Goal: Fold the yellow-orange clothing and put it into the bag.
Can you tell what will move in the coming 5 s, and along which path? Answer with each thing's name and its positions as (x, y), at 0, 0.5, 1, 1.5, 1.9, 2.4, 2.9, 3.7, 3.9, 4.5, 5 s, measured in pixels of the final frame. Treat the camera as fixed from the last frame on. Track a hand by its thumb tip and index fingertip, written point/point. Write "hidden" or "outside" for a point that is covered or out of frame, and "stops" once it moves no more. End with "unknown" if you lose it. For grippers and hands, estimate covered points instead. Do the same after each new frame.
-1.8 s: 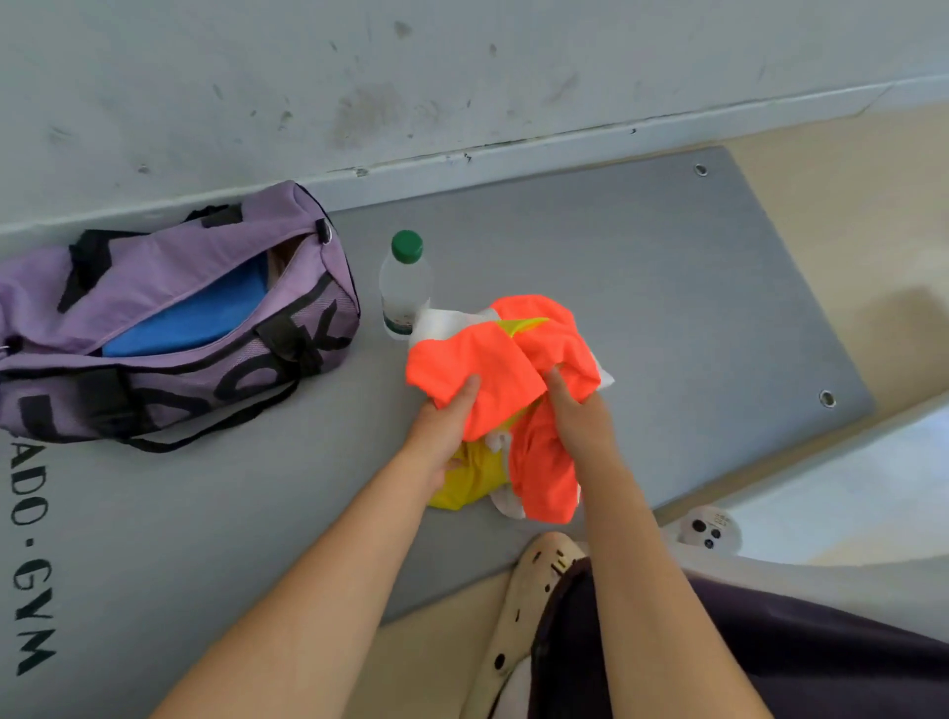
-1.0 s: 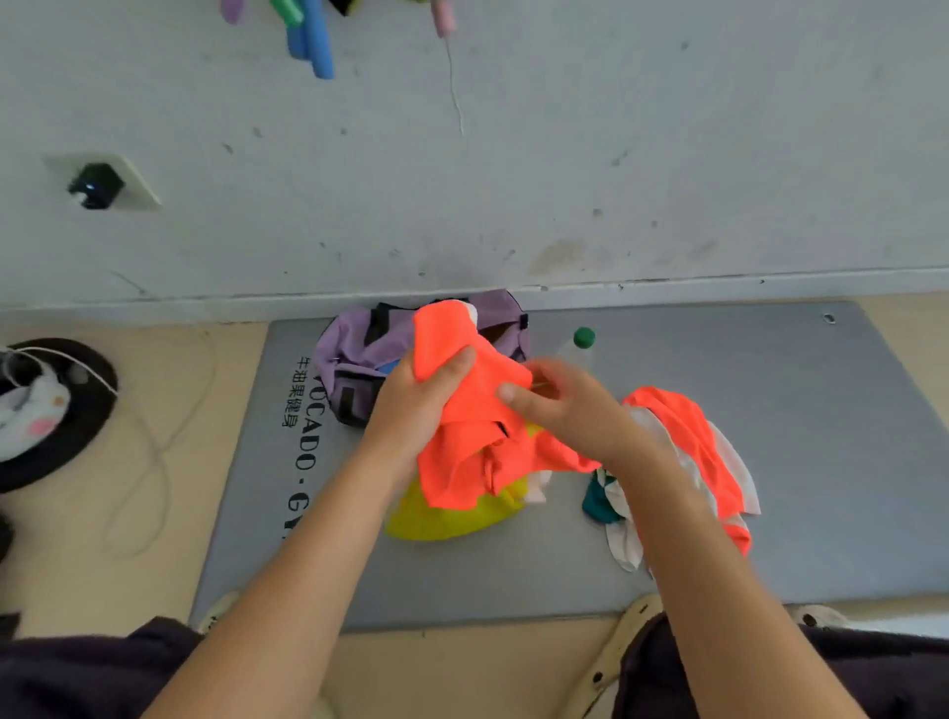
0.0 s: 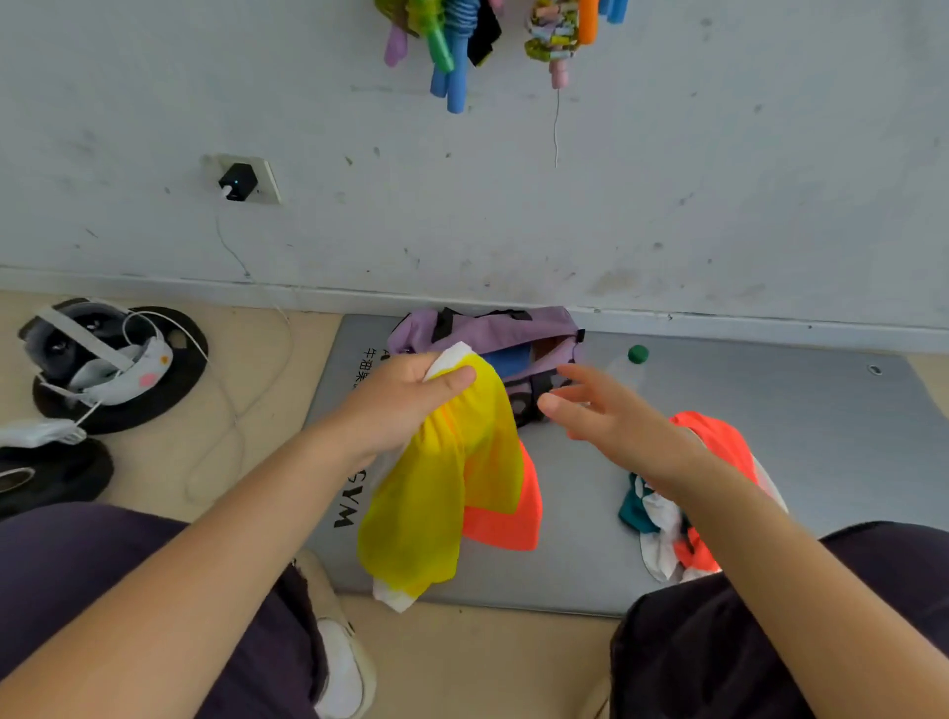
yellow-orange zip-neck shirt: (449, 474) (536, 458) (543, 472) (524, 496) (527, 461) (510, 466) (515, 460) (528, 473) (514, 485) (514, 468) (529, 453)
left hand: (472, 367)/(479, 385) (472, 340)/(469, 325) (549, 429)/(546, 431) (498, 485)/(486, 464) (485, 383)/(493, 377) (483, 413)/(481, 351) (481, 357)/(478, 338) (480, 383)/(454, 406) (493, 395)/(451, 399) (450, 356)/(460, 365) (449, 396)/(444, 395)
right hand: (537, 398)/(547, 364) (567, 390)/(565, 413) (568, 369)/(569, 370) (558, 413)/(561, 425) (592, 421)/(558, 401) (629, 360)/(599, 383) (620, 341)/(605, 362) (601, 404)/(609, 422) (608, 464)/(634, 465) (640, 406)/(621, 423) (644, 423)/(661, 432)

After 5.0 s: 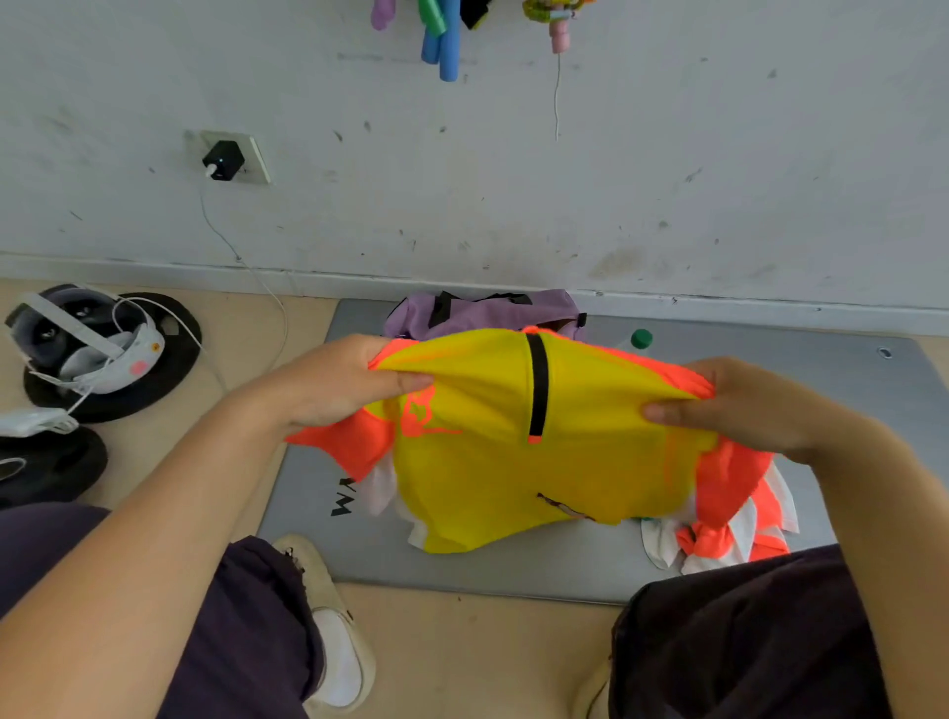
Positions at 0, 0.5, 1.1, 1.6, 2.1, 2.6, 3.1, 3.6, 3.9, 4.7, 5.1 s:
yellow-orange zip-neck shirt: (526, 445) (531, 453) (523, 525) (503, 596) (485, 530) (486, 544) (485, 542) (483, 504) stops
left hand: (441, 386)/(437, 385) (426, 360)/(381, 358) (434, 480)/(424, 486) (444, 504)/(417, 512) (416, 442)/(400, 431) (412, 489)/(400, 505) (411, 496)/(403, 508) (380, 433)/(364, 429) (391, 431)/(393, 419) (372, 453)/(370, 466) (427, 447)/(422, 445)
right hand: (648, 413)/(666, 422) (617, 362)/(669, 368) (646, 465)/(623, 459) (565, 492)/(583, 475) (572, 427)/(581, 429) (574, 497)/(586, 507) (572, 501)/(576, 512) (598, 427)/(613, 429) (586, 429)/(584, 420) (601, 457)/(600, 462) (563, 450)/(565, 449)

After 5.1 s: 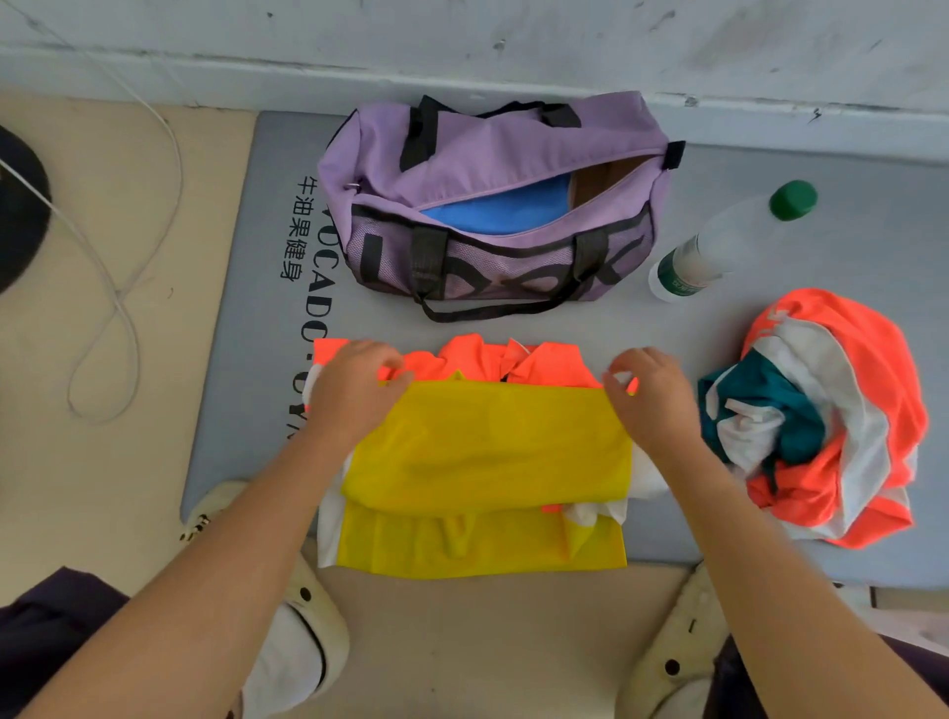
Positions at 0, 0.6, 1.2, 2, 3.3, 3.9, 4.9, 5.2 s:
yellow-orange zip-neck shirt: (482, 457) (481, 460) (490, 491) (493, 484) (493, 457) (494, 438) (489, 437) (498, 436)
left hand: (406, 372)/(399, 367) (425, 417)/(393, 416) (346, 340)/(268, 375) (416, 565)/(369, 528) (413, 343)/(388, 314) (430, 338)/(413, 322) (525, 411)/(528, 368) (540, 420)/(526, 363)
right hand: (611, 378)/(615, 375) (572, 427)/(599, 418) (677, 377)/(730, 405) (597, 548)/(631, 558) (557, 343)/(582, 316) (576, 332)/(591, 311) (584, 378)/(602, 373) (722, 384)/(720, 394)

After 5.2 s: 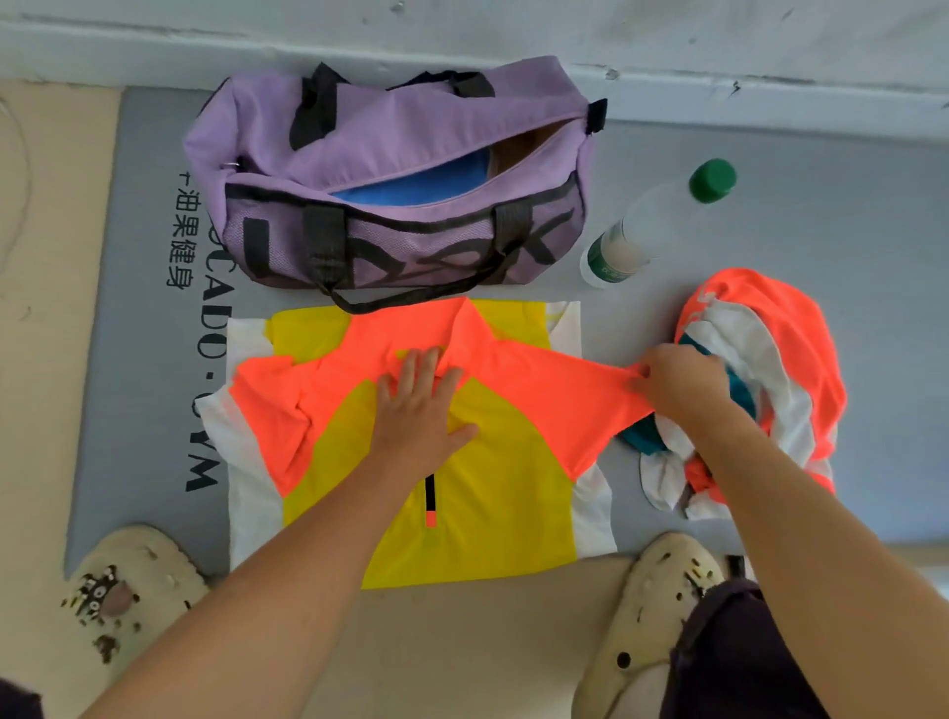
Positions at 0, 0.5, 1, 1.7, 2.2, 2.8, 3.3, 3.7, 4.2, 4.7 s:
yellow-orange zip-neck shirt: (430, 445) (417, 452) (415, 450) (421, 450) (419, 449) (412, 446) (416, 446) (408, 451) (422, 447) (425, 441)
left hand: (474, 423)/(456, 363) (472, 466)/(454, 414) (483, 486)/(459, 416) (281, 468)/(259, 473) (274, 483)/(257, 507) (216, 497)/(210, 514) (258, 415)/(231, 428) (182, 415)/(155, 449) (300, 445)/(304, 442) (295, 399)/(288, 392)
right hand: (653, 371)/(653, 381) (578, 495)/(610, 514) (577, 531)/(592, 555) (431, 483)/(448, 427) (407, 485)/(412, 423) (394, 473)/(414, 420) (372, 481)/(386, 401) (373, 461)/(388, 406) (384, 442)/(395, 464) (403, 457)/(413, 458)

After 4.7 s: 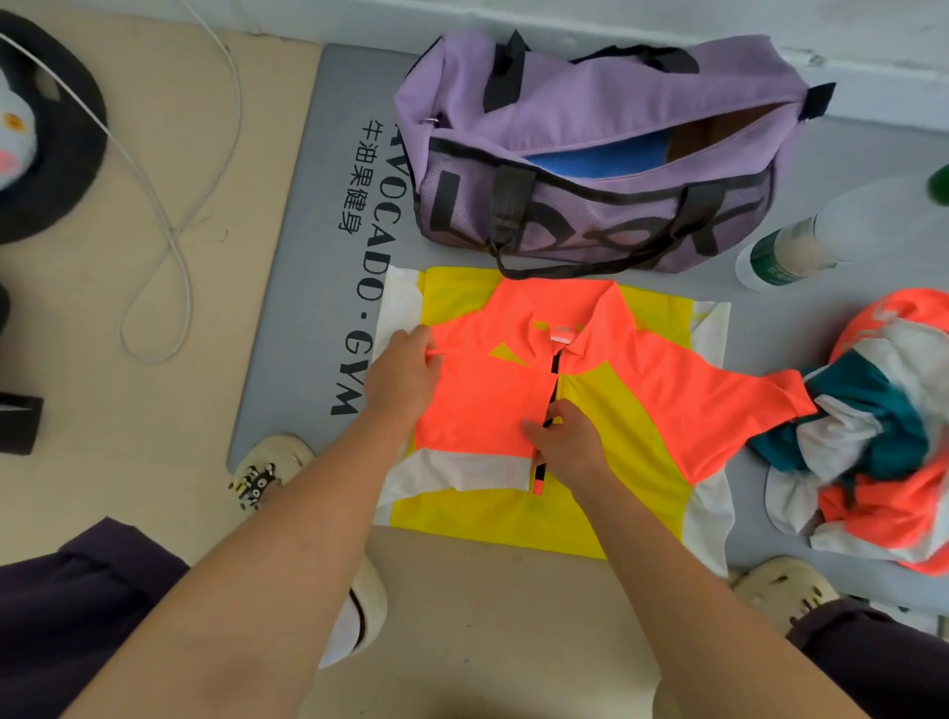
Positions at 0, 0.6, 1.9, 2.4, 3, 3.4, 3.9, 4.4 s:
left hand: (438, 349)/(431, 342) (432, 407)/(411, 422) (609, 396)/(592, 407) (608, 419)/(618, 437) (556, 423)/(566, 426) (589, 417)/(573, 406) (604, 436)/(586, 410) (576, 410)/(552, 440)
right hand: (527, 423)/(538, 426) (535, 447)/(541, 451) (667, 422)/(674, 424) (676, 426)/(676, 425) (617, 393)/(592, 375) (697, 348)/(692, 344) (688, 397)/(704, 382) (650, 448)/(669, 462)

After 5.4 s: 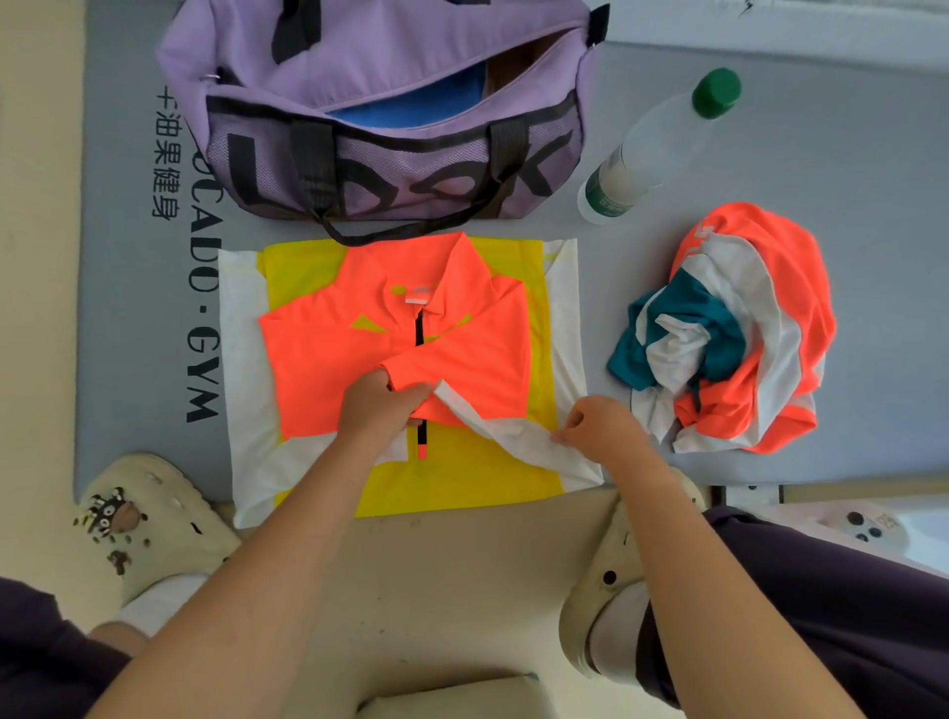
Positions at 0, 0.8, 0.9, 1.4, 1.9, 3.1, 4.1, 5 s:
left hand: (429, 380)/(422, 375) (433, 361)/(434, 348) (433, 357)/(433, 349) (458, 373)/(440, 386) (457, 425)/(447, 431) (462, 412)/(441, 425) (449, 379)/(429, 378) (537, 389)/(535, 393)
right hand: (554, 431)/(570, 436) (530, 303)/(521, 292) (523, 324)/(525, 303) (571, 313)/(577, 299) (602, 431)/(598, 443) (577, 446)/(586, 447) (558, 362)/(593, 359) (508, 432)/(522, 438)

